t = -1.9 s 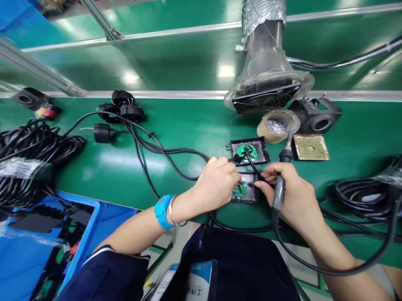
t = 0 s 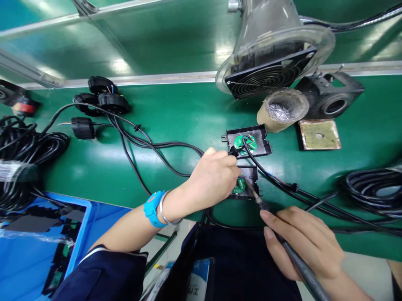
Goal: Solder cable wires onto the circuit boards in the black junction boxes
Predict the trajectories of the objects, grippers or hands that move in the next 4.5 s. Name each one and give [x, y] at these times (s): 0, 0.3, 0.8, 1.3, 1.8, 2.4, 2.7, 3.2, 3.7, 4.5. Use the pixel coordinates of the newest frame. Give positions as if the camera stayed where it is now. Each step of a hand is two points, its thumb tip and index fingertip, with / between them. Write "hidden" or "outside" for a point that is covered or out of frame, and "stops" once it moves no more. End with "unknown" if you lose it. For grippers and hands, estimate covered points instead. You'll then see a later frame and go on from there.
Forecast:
soldering iron: [286, 242] [305, 244] [280, 204] [277, 201] [283, 208] [303, 245] [300, 246] [298, 248] [298, 250] [296, 253]
black junction box with green circuit board: [242, 184] [242, 184] [241, 183] [240, 185] [242, 185] [246, 187] [246, 187] [245, 188] [246, 191] [244, 188]
left hand: [238, 175]/[234, 179] [237, 175]/[233, 180] [237, 179]/[238, 179] [235, 181]/[239, 182] [233, 178]/[239, 179] [239, 182]/[240, 185] [240, 181]/[241, 185] [235, 176]/[246, 177] [234, 178]/[249, 173] [236, 174]/[242, 167]
right hand: [273, 225]/[264, 217] [288, 237]/[285, 221] [259, 202]/[257, 195] [260, 200]/[256, 192] [268, 203]/[267, 195] [287, 231]/[279, 215] [281, 229]/[272, 215] [279, 229]/[269, 216] [280, 230]/[269, 218] [279, 233]/[269, 221]

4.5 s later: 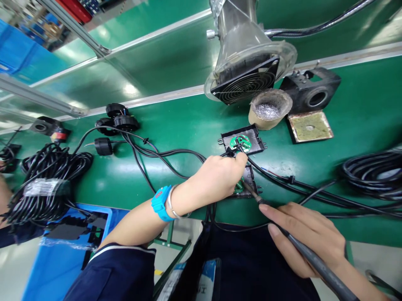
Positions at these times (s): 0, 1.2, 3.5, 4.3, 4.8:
soldering iron: [290, 237] [295, 236] [401, 116] [353, 105] [355, 94]
left hand: [233, 171]/[239, 164] [233, 173]/[241, 169] [239, 171]/[244, 167] [237, 172]/[242, 173] [231, 175]/[234, 177]
right hand: [276, 222]/[263, 210] [278, 221]/[267, 208] [355, 111]/[367, 93] [315, 139]/[343, 107] [322, 90]/[331, 80]

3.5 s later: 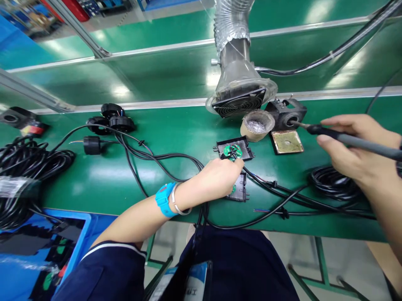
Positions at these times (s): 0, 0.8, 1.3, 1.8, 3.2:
soldering iron: [342, 138] [314, 128] [316, 121] [301, 210] [277, 221]
left hand: [231, 175]/[236, 172] [230, 175]/[234, 177] [224, 179]/[226, 182] [225, 179]/[225, 184] [235, 178]/[229, 185]
right hand: [316, 132]/[323, 121] [290, 151]/[309, 129] [294, 115]/[301, 109] [287, 212]/[293, 203] [258, 214]/[260, 208]

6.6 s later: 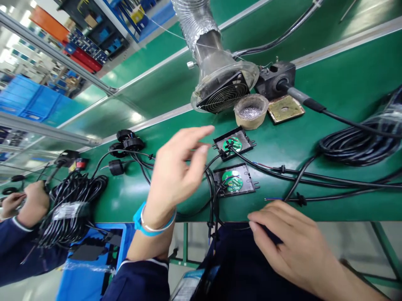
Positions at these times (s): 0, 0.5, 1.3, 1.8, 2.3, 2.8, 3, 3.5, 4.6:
black junction box with green circuit board: [233, 181] [233, 178] [233, 184] [236, 183] [230, 182] [225, 183] [224, 184] [231, 183] [229, 181]
long coiled black cable: [295, 184] [283, 197] [282, 227] [285, 219] [286, 224] [283, 226] stops
left hand: [207, 149]/[217, 131] [225, 191]/[231, 166] [231, 198]/[233, 172] [232, 198]/[242, 178] [236, 210]/[241, 186] [216, 211]/[207, 189] [218, 194]/[222, 181] [232, 191]/[224, 185] [229, 192]/[222, 188]
right hand: [254, 222]/[249, 222] [229, 210]/[227, 193] [252, 182]/[250, 182] [257, 182]/[257, 187] [262, 185]/[250, 176] [232, 187]/[228, 184] [230, 185]/[227, 182] [228, 186]/[230, 189] [228, 188]/[232, 192]

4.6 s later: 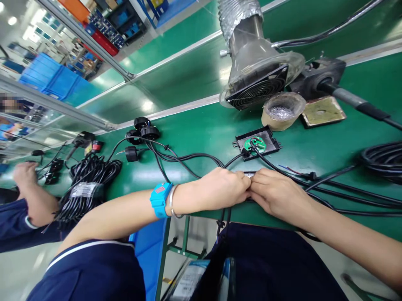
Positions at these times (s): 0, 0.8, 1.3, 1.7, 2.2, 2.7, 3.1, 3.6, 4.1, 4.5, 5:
black junction box with green circuit board: [249, 182] [246, 184] [241, 181] [252, 185] [256, 187] [259, 186] [263, 187] [261, 190] [265, 186] [268, 193] [268, 193]
black junction box with green circuit board: [257, 143] [257, 143] [257, 143] [257, 143] [257, 143] [257, 143] [257, 143] [257, 143] [257, 143] [256, 143] [252, 157]
black cable with round end piece: [195, 175] [195, 175] [195, 175] [195, 175] [195, 175] [195, 175] [195, 175] [195, 175] [195, 175] [184, 169] [180, 167]
left hand: [249, 193]/[241, 188] [232, 183]/[232, 186] [230, 189]/[231, 189] [231, 188]/[234, 188] [238, 191]/[236, 184] [234, 189]/[237, 184] [234, 189]/[240, 186] [239, 188]/[240, 183] [239, 191]/[241, 184] [244, 161]/[251, 139] [245, 171]/[251, 142]
right hand: [249, 189]/[252, 194] [245, 187]/[243, 183] [244, 187]/[246, 193] [250, 192]/[249, 178] [251, 197]/[251, 183] [249, 202]/[249, 182] [241, 204]/[245, 181] [258, 205]/[256, 178] [234, 209]/[243, 183] [258, 158]/[268, 154] [269, 151]/[277, 162]

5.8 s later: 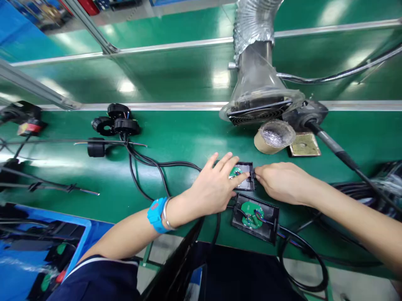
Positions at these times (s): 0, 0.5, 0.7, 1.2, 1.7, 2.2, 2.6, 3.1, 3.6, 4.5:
black junction box with green circuit board: [241, 176] [237, 175] [230, 172] [229, 169] [226, 171] [225, 171] [225, 171] [233, 174] [236, 169] [230, 168]
black cable with round end piece: [165, 184] [160, 190] [155, 190] [168, 169] [149, 167] [163, 169] [161, 171] [170, 169] [167, 172] [161, 173]
left hand: [234, 192]/[247, 175] [230, 190]/[245, 172] [214, 185]/[213, 163] [231, 179]/[221, 175] [214, 172]/[219, 170] [209, 171]/[211, 170] [213, 170]/[212, 171] [214, 172]/[216, 172] [215, 172]/[213, 175] [211, 170]/[212, 169]
right hand: [259, 176]/[262, 182] [259, 175]/[263, 179] [241, 174]/[237, 173] [226, 175]/[227, 178] [222, 177]/[222, 174] [220, 175]/[219, 170] [217, 173]/[222, 171] [220, 172]/[225, 170] [233, 186]/[236, 164] [276, 201]/[266, 181]

